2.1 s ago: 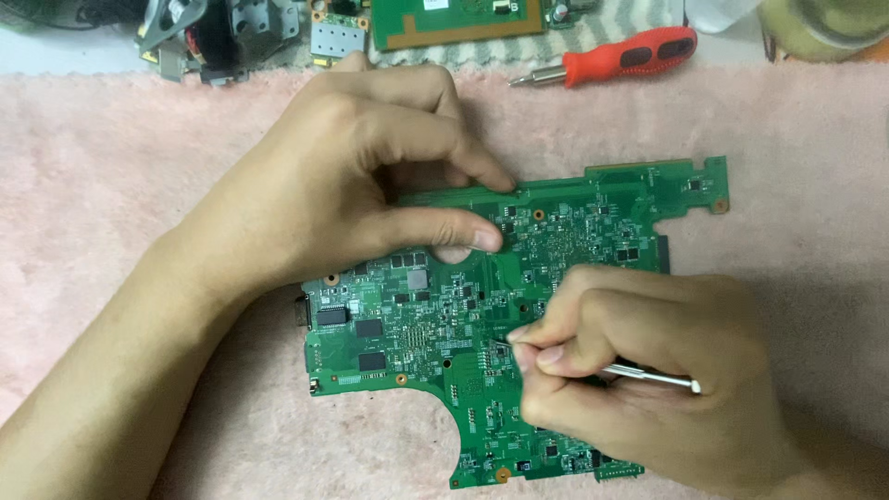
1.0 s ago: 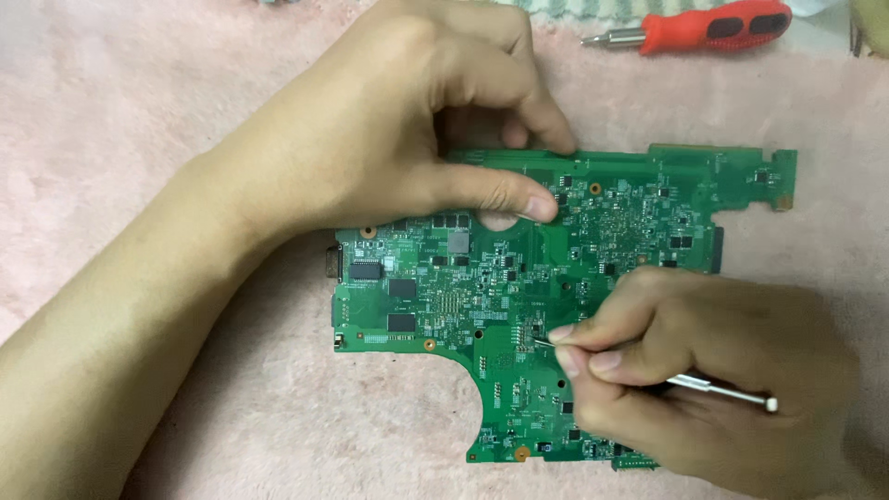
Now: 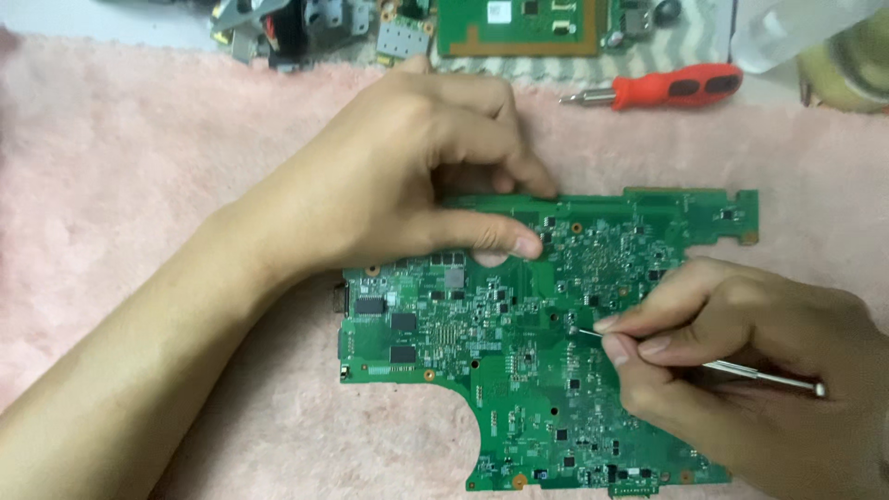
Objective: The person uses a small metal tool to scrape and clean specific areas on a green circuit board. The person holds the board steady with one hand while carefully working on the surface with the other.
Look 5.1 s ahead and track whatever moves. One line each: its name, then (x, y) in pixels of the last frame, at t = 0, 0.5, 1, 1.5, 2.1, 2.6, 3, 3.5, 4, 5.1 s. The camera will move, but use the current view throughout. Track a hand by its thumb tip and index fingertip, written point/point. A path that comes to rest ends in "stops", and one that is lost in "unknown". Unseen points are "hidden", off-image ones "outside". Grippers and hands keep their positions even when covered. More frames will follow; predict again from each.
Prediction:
small silver precision screwdriver: (703, 361) (670, 344) (657, 322) stops
right hand: (605, 349)/(669, 381) (590, 327)/(647, 357) (581, 309)/(654, 297) (586, 310)/(657, 311) (585, 309)/(661, 333) (586, 315)/(657, 343) (585, 319)/(649, 343) (578, 321)/(647, 345) (581, 316)/(651, 343) (574, 311)/(653, 343)

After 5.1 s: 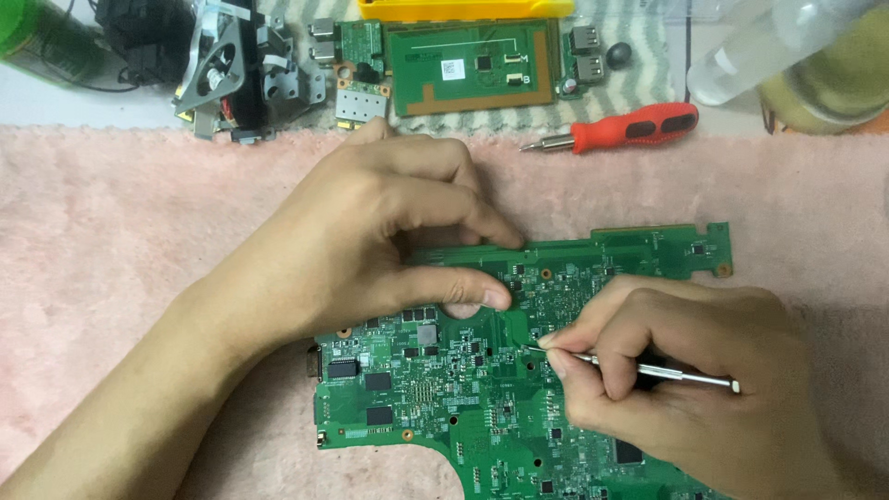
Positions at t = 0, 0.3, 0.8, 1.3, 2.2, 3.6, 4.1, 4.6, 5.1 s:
small silver precision screwdriver: (635, 367) (633, 367) (632, 365) (647, 360) (639, 361) (626, 388) (630, 381) stops
right hand: (549, 359)/(625, 396) (547, 357)/(622, 394) (552, 362)/(622, 396) (566, 357)/(634, 391) (563, 362)/(616, 383) (547, 367)/(610, 368) (556, 372)/(604, 364) (559, 369)/(613, 369) (558, 368)/(613, 376)

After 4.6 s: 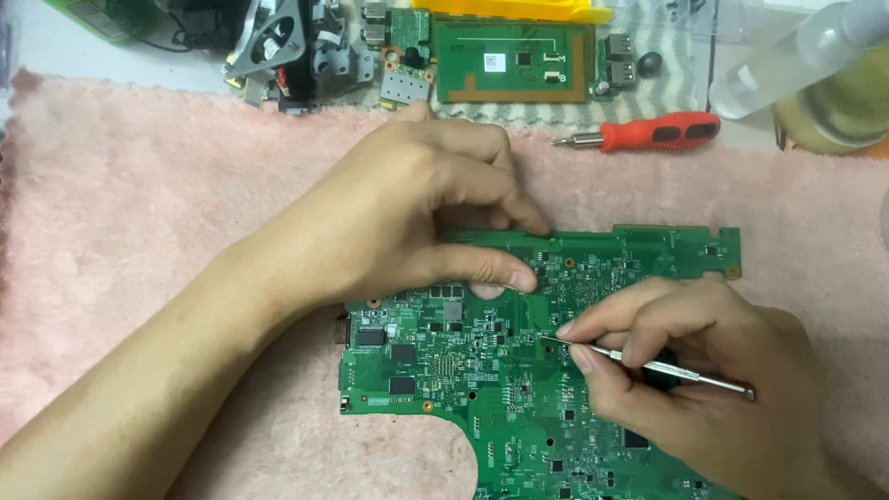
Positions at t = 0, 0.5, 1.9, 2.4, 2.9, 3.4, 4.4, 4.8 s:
small silver precision screwdriver: (647, 364) (645, 364) (647, 368) (647, 372) (646, 376) (645, 377) (691, 338) (686, 354)
right hand: (575, 353)/(630, 352) (574, 352)/(629, 359) (570, 355)/(618, 382) (568, 361)/(624, 381) (567, 362)/(621, 390) (564, 363)/(617, 387) (614, 335)/(676, 316) (604, 350)/(660, 321)

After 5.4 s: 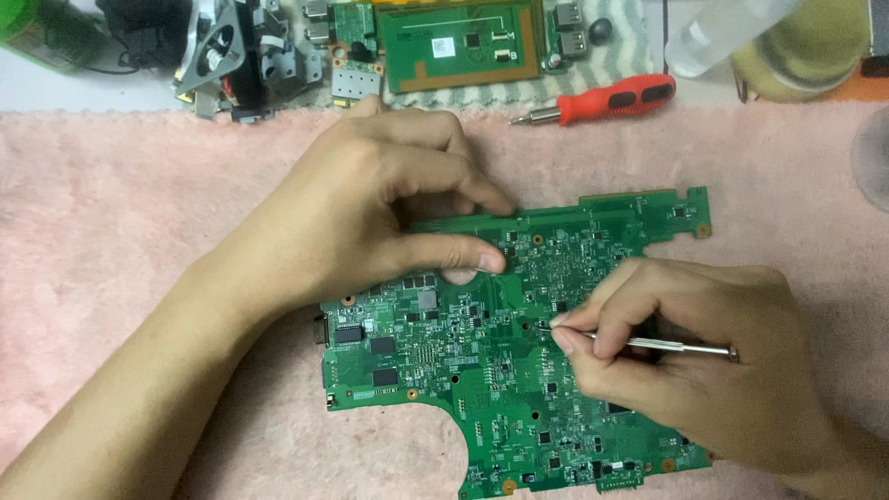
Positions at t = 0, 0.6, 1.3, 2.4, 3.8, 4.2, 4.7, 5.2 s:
small silver precision screwdriver: (636, 342) (640, 299) (613, 311) (614, 304) (614, 306) (614, 310) (613, 317) (606, 314)
right hand: (553, 340)/(600, 356) (573, 296)/(658, 236) (550, 312)/(628, 266) (548, 293)/(629, 279) (549, 300)/(651, 336) (549, 302)/(634, 328) (546, 316)/(612, 332) (539, 312)/(611, 343)

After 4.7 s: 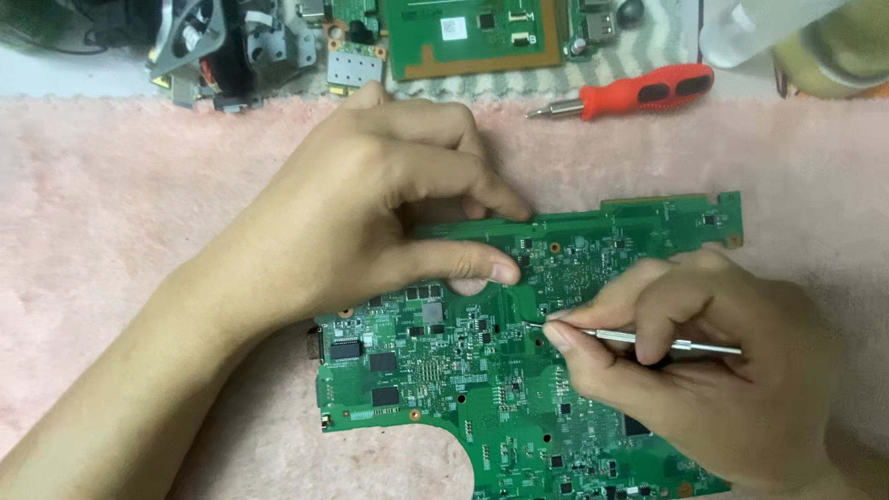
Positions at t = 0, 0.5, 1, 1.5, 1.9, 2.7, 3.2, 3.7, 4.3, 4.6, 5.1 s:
small silver precision screwdriver: (635, 337) (629, 334) (646, 309) (642, 313) (640, 312) (622, 312) (657, 293) (625, 308) (621, 317) (612, 348) (633, 359)
left hand: (512, 298)/(515, 233) (514, 295)/(518, 228) (512, 300)/(516, 234) (516, 289)/(513, 237) (519, 257)/(517, 230) (514, 255)/(510, 236) (526, 254)/(510, 239) (519, 256)/(504, 240) stops
right hand: (560, 332)/(634, 355) (553, 329)/(635, 368) (576, 289)/(649, 327) (569, 291)/(644, 352) (569, 294)/(639, 354) (556, 324)/(607, 299) (584, 321)/(697, 265) (554, 332)/(621, 285) (561, 331)/(639, 306) (553, 363)/(608, 378) (562, 357)/(601, 445)

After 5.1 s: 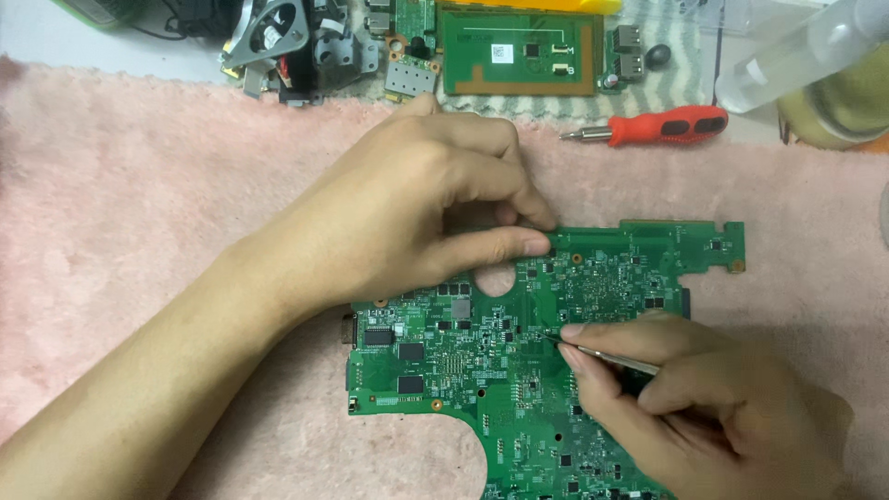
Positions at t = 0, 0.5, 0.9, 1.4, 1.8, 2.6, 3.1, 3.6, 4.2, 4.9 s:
small silver precision screwdriver: (643, 367) (649, 368) (649, 370) (659, 368) (646, 361) (636, 372) (642, 352) (645, 346) (643, 344) (657, 224)
right hand: (577, 361)/(609, 446) (581, 348)/(675, 469) (576, 355)/(687, 465) (577, 364)/(711, 447) (557, 353)/(673, 420) (549, 357)/(668, 435) (558, 325)/(571, 344) (560, 333)/(690, 429) (556, 323)/(668, 419) (613, 294)/(658, 142)

